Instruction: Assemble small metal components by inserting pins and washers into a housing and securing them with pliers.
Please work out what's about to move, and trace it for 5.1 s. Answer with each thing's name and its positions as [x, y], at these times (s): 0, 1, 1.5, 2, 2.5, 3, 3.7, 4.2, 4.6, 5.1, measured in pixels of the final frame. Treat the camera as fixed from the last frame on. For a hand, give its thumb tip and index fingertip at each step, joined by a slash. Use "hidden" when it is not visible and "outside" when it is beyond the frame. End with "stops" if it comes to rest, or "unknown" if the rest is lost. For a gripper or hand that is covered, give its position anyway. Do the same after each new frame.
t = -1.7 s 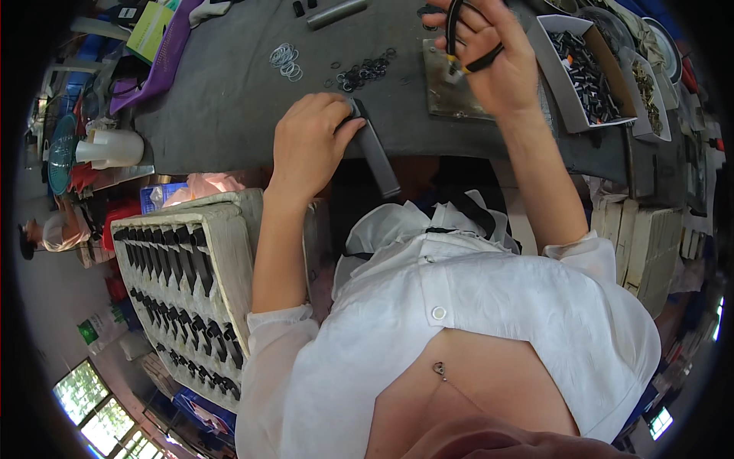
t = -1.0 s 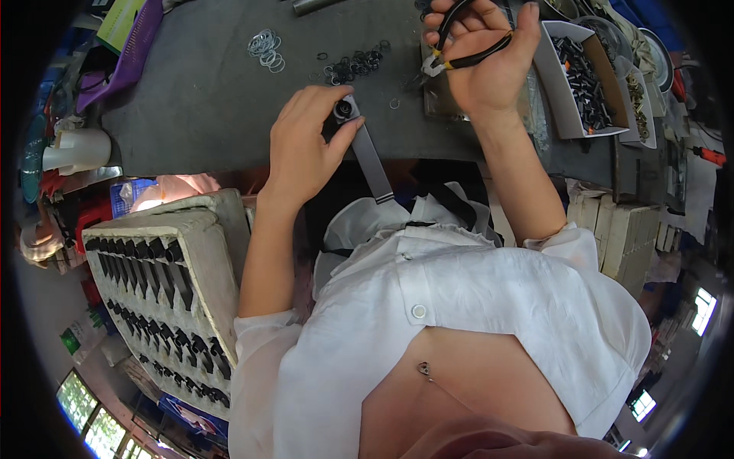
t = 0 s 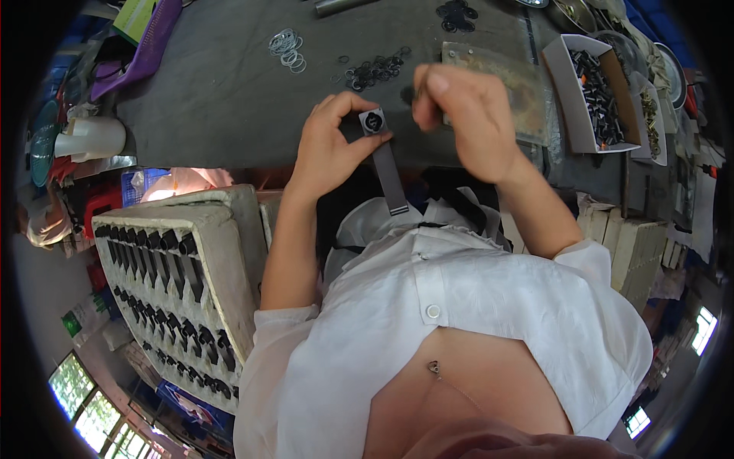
black-handled pliers with yellow trim: [434, 106] [368, 121] [464, 95] [453, 79] [398, 105] [396, 100] [412, 92] [349, 189] [432, 131] [368, 137]
dark grey metal lever handle: [384, 163] [391, 163] [384, 164] [389, 171] [394, 168] [396, 161] [398, 160] [392, 166] [387, 170] [335, 196]
left hand: [383, 137]/[371, 114] [389, 127]/[373, 111] [385, 140]/[371, 116] [390, 150]/[379, 119] [389, 143]/[378, 118] [395, 132]/[378, 113] [394, 133]/[379, 116] [378, 150]/[374, 120] [381, 141]/[374, 119] [313, 167]/[329, 131]
right hand: [444, 84]/[411, 104] [408, 139]/[372, 150] [513, 116]/[461, 115] [506, 82]/[464, 87] [437, 128]/[412, 136] [447, 129]/[409, 131] [451, 114]/[400, 116] [392, 208]/[380, 200] [446, 102]/[418, 133] [355, 163]/[351, 151]

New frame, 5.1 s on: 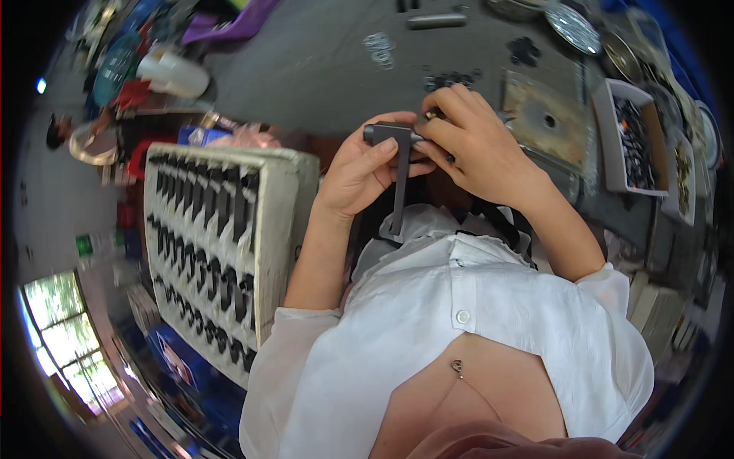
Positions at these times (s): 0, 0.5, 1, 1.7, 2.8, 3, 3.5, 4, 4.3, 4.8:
black-handled pliers with yellow trim: [442, 126] [391, 187] [414, 167] [466, 160] [505, 96] [516, 94] [523, 87] [585, 137] [672, 175] [609, 110]
dark grey metal lever handle: [401, 170] [335, 225] [367, 211] [347, 206] hidden hidden hidden hidden hidden hidden
dark grey metal lever handle: hidden hidden hidden hidden hidden [171, 277] [137, 281] [258, 122] [377, 127] [378, 123]
left hand: [391, 138]/[409, 117] [326, 221]/[325, 185] [332, 178]/[357, 161] [308, 170]/[336, 159] [170, 272]/[164, 269] [158, 269]/[157, 271] [118, 288]/[124, 286] [234, 84]/[236, 78] [387, 80]/[363, 85] [386, 95]/[372, 82]
right hand: [426, 145]/[426, 133] [370, 210]/[370, 202] [390, 194]/[394, 177] [424, 165]/[430, 162] [501, 59]/[490, 53] [515, 58]/[505, 53] [517, 57]/[507, 55] [574, 107]/[564, 95] [662, 150]/[660, 141] [611, 107]/[608, 95]

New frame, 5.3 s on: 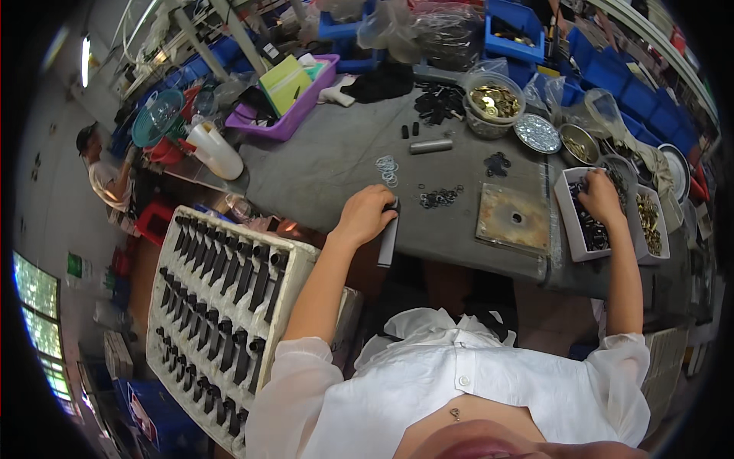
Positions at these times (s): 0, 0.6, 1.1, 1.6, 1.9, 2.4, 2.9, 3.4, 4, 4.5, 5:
black-handled pliers with yellow trim: [586, 193] [462, 238] [433, 225] [451, 219] [492, 197] [493, 179] [492, 189] [495, 189] [493, 190] [490, 194] [486, 195]
dark grey metal lever handle: [389, 233] [355, 228] [374, 250] [406, 252] [407, 243] [410, 242] [411, 243] [410, 249] stops
small dark metal pin with knob: hidden [429, 200] [407, 225] hidden hidden hidden hidden hidden hidden hidden hidden
left hand: [394, 215]/[389, 202] [366, 216]/[391, 208] [382, 228]/[386, 225] [410, 229]/[404, 218] [406, 222]/[399, 214] [410, 222]/[406, 212] [411, 223]/[406, 210] [415, 230]/[410, 213] stops
right hand: [585, 195]/[589, 185] [442, 205]/[439, 197] [416, 234]/[420, 225] [432, 220]/[434, 193] [500, 160]/[490, 148] [534, 148]/[503, 139] [523, 159]/[502, 150] [534, 161]/[511, 151] [531, 162]/[512, 151] [533, 161]/[497, 156] [518, 160]/[485, 160]

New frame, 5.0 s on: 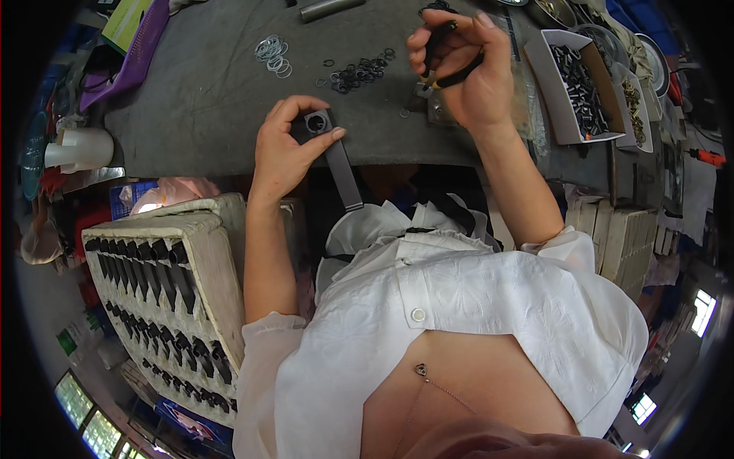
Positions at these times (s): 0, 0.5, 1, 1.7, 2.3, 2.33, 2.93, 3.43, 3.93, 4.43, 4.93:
black-handled pliers with yellow trim: [442, 67] [427, 66] [419, 112] [356, 65] [301, 117] [294, 125] [304, 123] [288, 203] [394, 144] [345, 203] [361, 191]
dark grey metal lever handle: [337, 161] [333, 155] [351, 163] [350, 152] [354, 161] [353, 159] [350, 168] [345, 161] [340, 153] [321, 248] [122, 369]
left hand: [335, 133]/[321, 111] [334, 129]/[317, 108] [349, 137]/[326, 121] [348, 128]/[327, 112] [343, 122]/[324, 113] [341, 117]/[323, 111] [331, 132]/[321, 107] [331, 143]/[324, 127] [335, 125]/[323, 109] [312, 226]/[310, 200] [127, 365]/[116, 369]
right hand: [490, 16]/[433, 15] [456, 29]/[420, 27] [448, 73]/[398, 96] [417, 36]/[333, 67] [348, 126]/[306, 137] [345, 131]/[304, 140] [346, 134]/[310, 144] [314, 216]/[308, 205] [361, 173]/[384, 155] [350, 223]/[346, 212] [337, 207]/[336, 203]

